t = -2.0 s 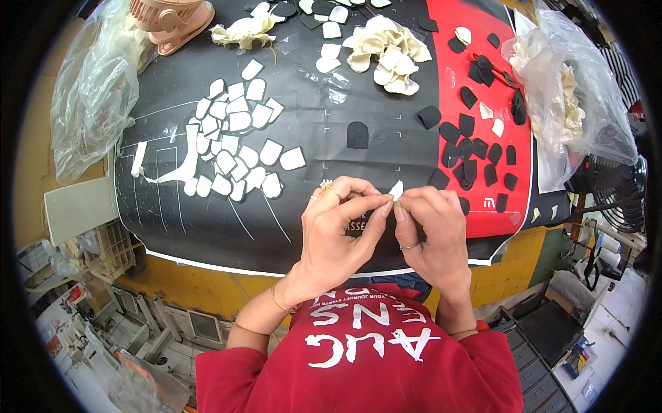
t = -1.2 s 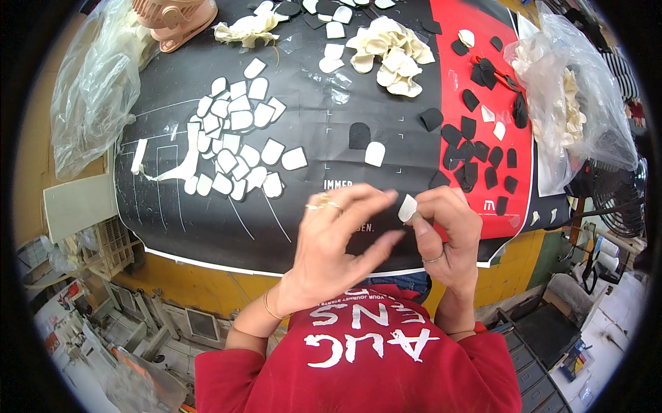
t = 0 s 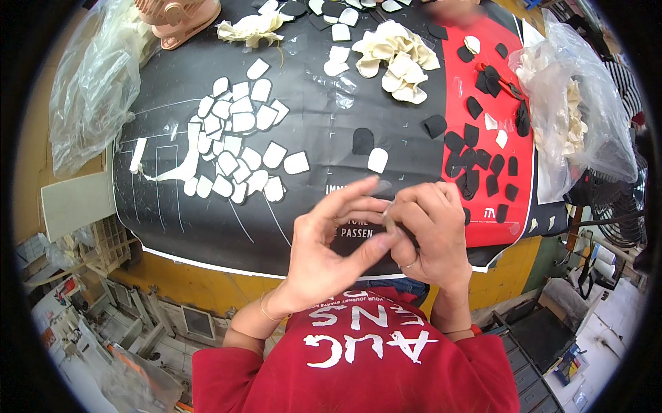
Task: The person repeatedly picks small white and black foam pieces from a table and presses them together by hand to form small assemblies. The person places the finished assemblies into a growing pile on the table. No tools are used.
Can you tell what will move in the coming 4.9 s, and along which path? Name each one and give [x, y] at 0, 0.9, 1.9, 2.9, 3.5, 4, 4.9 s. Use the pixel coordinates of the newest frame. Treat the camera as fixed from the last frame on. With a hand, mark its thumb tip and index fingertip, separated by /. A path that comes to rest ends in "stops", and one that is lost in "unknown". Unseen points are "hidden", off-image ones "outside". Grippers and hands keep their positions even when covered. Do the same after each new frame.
white foam piece: [389, 220] [397, 163] [350, 145] [350, 158] [345, 157] [347, 156] [332, 151]
white foam piece: [378, 160] [378, 160] [296, 159] [288, 160] [288, 160] [288, 160] hidden
black foam piece: [363, 141] [363, 141] [347, 155] [343, 158] [344, 160] [346, 158] [332, 154]
left hand: [389, 237]/[375, 178] [331, 160]/[323, 108] [337, 178]/[334, 158] [336, 180]/[326, 159] [338, 183]/[331, 164] [334, 183]/[339, 158] [324, 180]/[317, 156]
right hand: [388, 233]/[392, 217] [402, 167]/[401, 161] [356, 148]/[361, 128] [357, 160]/[363, 128] [352, 155]/[359, 127] [352, 157]/[363, 126] [380, 151]/[394, 131]

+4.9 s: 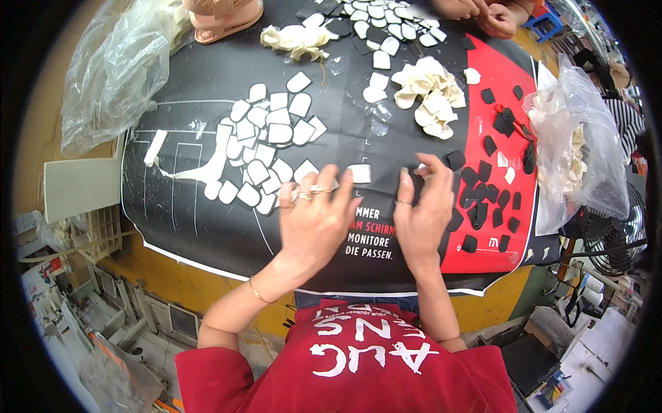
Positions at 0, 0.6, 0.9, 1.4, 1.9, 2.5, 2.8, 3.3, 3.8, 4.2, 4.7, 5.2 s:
white foam piece: [359, 173] [312, 166] stops
white foam piece: hidden hidden [429, 210] [468, 208] [480, 222] [442, 214] [420, 206] [414, 200] stops
black foam piece: [359, 176] [312, 168] stops
black foam piece: [455, 160] [455, 160] [455, 160] [455, 160] [444, 152] [391, 200] [398, 205] [406, 203] [408, 202] stops
left hand: [346, 199]/[344, 176] [372, 202]/[372, 170] [396, 213]/[411, 197] [431, 205]/[442, 197] [421, 174]/[435, 162] [381, 216]/[392, 196] [384, 222]/[397, 200] [382, 225]/[398, 202] [382, 226]/[398, 202] [383, 229]/[394, 199] [380, 229]/[401, 199] [379, 231]/[400, 200]
right hand: [403, 178]/[419, 161] [419, 182]/[430, 173] [424, 215]/[431, 212] [455, 225]/[454, 203] [463, 223]/[464, 209] [434, 218]/[432, 207] [420, 209]/[419, 190] [416, 202]/[427, 181] [416, 199]/[436, 181] [415, 197]/[440, 179] [415, 197]/[441, 178] [418, 198]/[436, 193]

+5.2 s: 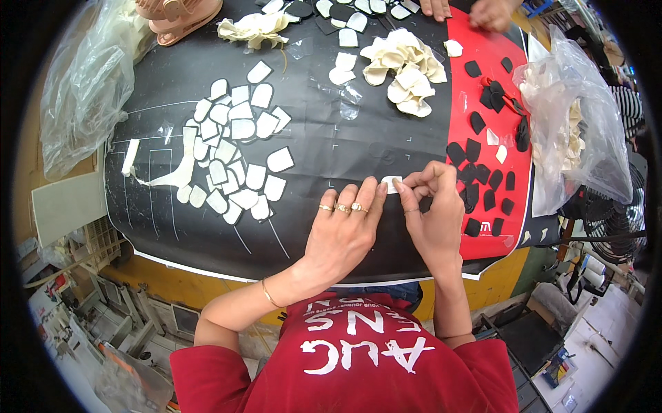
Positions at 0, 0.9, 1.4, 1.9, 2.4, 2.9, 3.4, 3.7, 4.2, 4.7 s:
black foam piece: [390, 186] [391, 182] [393, 182] [395, 177] [342, 165] hidden hidden hidden hidden hidden
black foam piece: [443, 205] [443, 205] [443, 205] [443, 205] [443, 205] [431, 194] [391, 183] stops
left hand: [362, 219]/[381, 187] [361, 217]/[379, 185] [362, 212]/[377, 183] [385, 185]/[376, 176] [320, 166]/[319, 165] outside unknown
right hand: [400, 183]/[418, 177] [393, 176]/[421, 163] [411, 169]/[428, 157] [415, 182]/[429, 177] [468, 204]/[479, 201] [416, 206]/[426, 192] [540, 166]/[548, 158] [518, 138]/[518, 130] [409, 84]/[435, 71] [411, 86]/[421, 66]

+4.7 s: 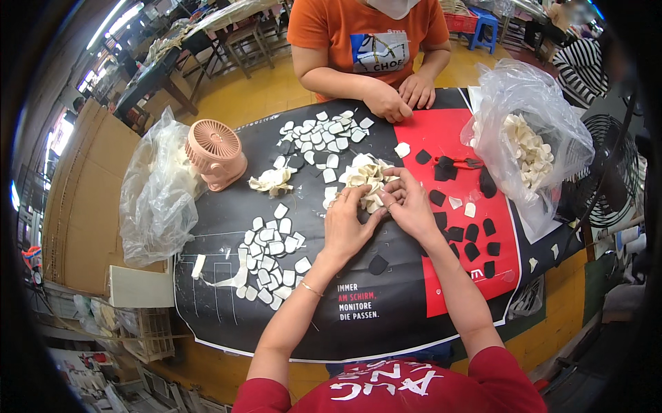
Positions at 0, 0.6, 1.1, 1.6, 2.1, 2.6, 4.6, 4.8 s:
white foam piece: hidden hidden hidden [355, 210] [371, 266] [366, 277] [389, 266] [379, 266]
white foam piece: hidden hidden hidden [364, 207] [382, 262] [376, 274] [350, 224] [350, 224]
white foam piece: hidden hidden hidden [363, 207] [381, 262] [375, 274] [350, 225] [350, 225]
left hand: [381, 209]/[366, 187] [359, 190]/[357, 190] [355, 191]/[359, 192] [351, 221]/[348, 205] [370, 275]/[369, 262] [367, 286]/[365, 275] [372, 288]/[372, 276] [377, 296]/[378, 278]
right hand: [382, 192]/[385, 174] [382, 200]/[379, 185] [372, 201]/[379, 190] [379, 222]/[377, 214] [390, 270]/[383, 266] [386, 281]/[379, 279] [400, 261]/[402, 260] [389, 260]/[391, 257]

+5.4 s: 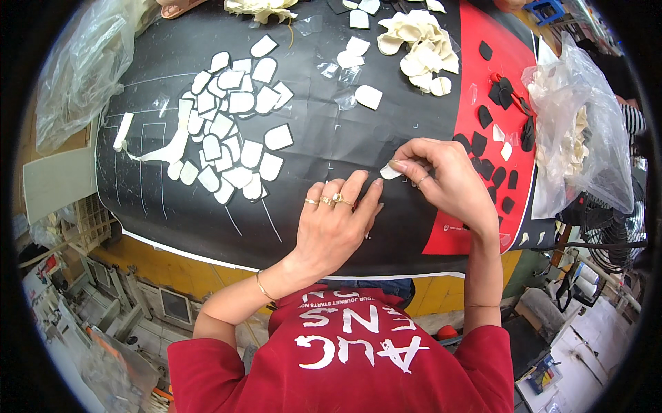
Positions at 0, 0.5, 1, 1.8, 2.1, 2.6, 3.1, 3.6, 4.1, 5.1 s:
white foam piece: [278, 137] [278, 137] [278, 137] [278, 137] [276, 132] [260, 127] stops
black foam piece: [278, 139] [278, 139] [278, 139] [278, 139] [276, 134] [260, 128] stops
black foam piece: [387, 173] [389, 172] [389, 171] [390, 166] [303, 135] [286, 132] stops
white foam piece: [391, 171] [392, 167] [389, 169] [390, 162] [304, 132] [286, 130] stops
white foam piece: [368, 97] [368, 97] [368, 97] [368, 97] [367, 95] [393, 193] [403, 217] [404, 213] [395, 179] [399, 179]
white foam piece: [368, 98] [368, 98] [368, 98] [368, 98] [366, 96] [389, 193] [400, 216] [400, 212] [393, 178] [393, 177]
left hand: [368, 206]/[379, 182] [368, 206]/[381, 176] [368, 206]/[380, 174] [369, 199]/[376, 172] [309, 173]/[295, 143] [365, 195]/[373, 175] [382, 218]/[388, 210] [384, 213]/[390, 205] [375, 193]/[377, 180] [379, 192]/[382, 178]
right hand: [399, 162]/[402, 159] [392, 169]/[400, 163] [393, 164]/[403, 166] [400, 142]/[414, 137] [372, 107]/[386, 89] [394, 184]/[392, 172] [407, 206]/[400, 191] [408, 201]/[402, 189] [398, 203]/[402, 188] [403, 200]/[408, 188]

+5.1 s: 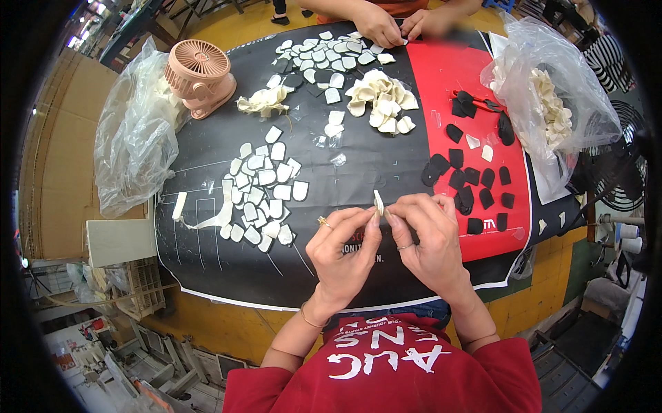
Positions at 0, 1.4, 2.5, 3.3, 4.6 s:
white foam piece: [380, 203] [383, 200] [393, 195] [391, 214] [476, 192]
white foam piece: [376, 203] [379, 200] [391, 195] [341, 210] [341, 210]
left hand: [374, 219]/[371, 208] [377, 213]/[375, 205] [381, 208]/[380, 200] [379, 227]/[382, 223] [431, 159]/[426, 154]
right hand: [391, 219]/[392, 209] [393, 214]/[394, 205] [399, 205]/[400, 200] [393, 217]/[390, 204] [481, 195]/[478, 191]

